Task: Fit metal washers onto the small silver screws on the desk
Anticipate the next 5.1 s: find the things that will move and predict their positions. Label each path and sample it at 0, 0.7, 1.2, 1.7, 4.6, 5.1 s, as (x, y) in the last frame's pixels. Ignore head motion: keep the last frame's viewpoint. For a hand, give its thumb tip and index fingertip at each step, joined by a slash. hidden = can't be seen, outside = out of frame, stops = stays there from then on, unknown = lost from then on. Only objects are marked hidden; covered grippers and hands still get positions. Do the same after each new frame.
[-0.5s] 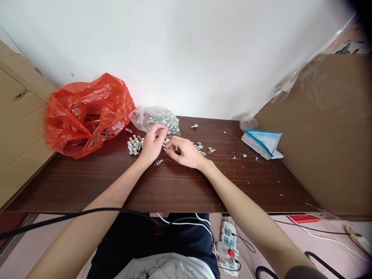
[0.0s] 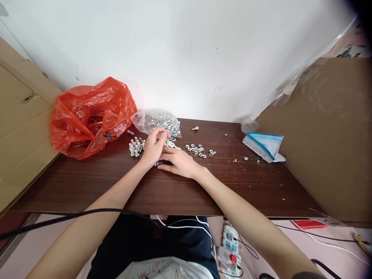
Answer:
small silver screw: (158, 164) (174, 140) (174, 142) (175, 145) (167, 137) (171, 144)
left hand: (166, 133)/(169, 134) (171, 137)/(170, 143) (171, 136)/(169, 150) (172, 138)/(170, 149) (167, 135)/(165, 146) (168, 136)/(166, 149)
right hand: (159, 166)/(156, 162) (175, 143)/(175, 141) (174, 145)/(173, 144) (174, 147)/(174, 146) (176, 135)/(170, 136) (172, 147)/(170, 144)

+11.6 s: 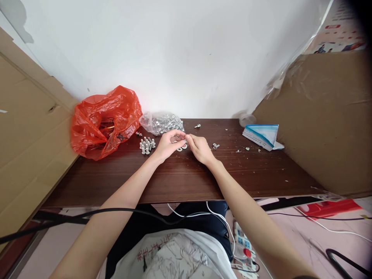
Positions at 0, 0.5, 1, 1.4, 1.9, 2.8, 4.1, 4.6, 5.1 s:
left hand: (186, 142)/(186, 137) (188, 141)/(186, 140) (186, 141)/(186, 138) (184, 140)/(184, 137) (181, 141)/(183, 139) (181, 133)/(183, 147) (163, 145)/(167, 144) (162, 145)/(169, 146) (171, 145)/(183, 143)
right hand: (186, 136)/(188, 146) (187, 134)/(190, 145) (188, 131)/(189, 144) (188, 133)/(192, 142) (204, 133)/(202, 136) (202, 134)/(198, 134) (185, 147)/(186, 146) stops

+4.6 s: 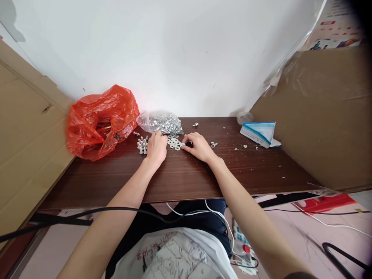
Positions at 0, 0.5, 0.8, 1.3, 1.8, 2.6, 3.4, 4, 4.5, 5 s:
small silver screw: hidden (179, 136) (182, 139) (179, 139) (179, 140) (187, 135) stops
left hand: (160, 145)/(166, 145) (169, 145)/(180, 142) (178, 145)/(187, 139) (179, 147)/(184, 135) (179, 147)/(184, 136) (180, 148)/(180, 148) (183, 149)/(179, 151) stops
right hand: (183, 146)/(184, 145) (183, 146)/(184, 146) (185, 142)/(184, 143) (182, 144)/(180, 143) (183, 145)/(182, 148) (193, 144)/(190, 143) (184, 145)/(182, 144) (180, 147)/(184, 147) stops

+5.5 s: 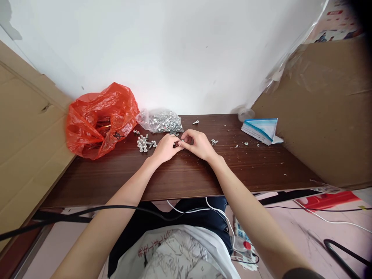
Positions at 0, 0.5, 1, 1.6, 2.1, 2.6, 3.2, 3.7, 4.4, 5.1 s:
right hand: (179, 143)/(182, 141) (182, 143)/(180, 143) (180, 138)/(188, 145) (186, 134)/(186, 143) (185, 135)/(188, 144) (183, 135)/(186, 144) (184, 133)/(187, 144) (184, 134)/(187, 146) stops

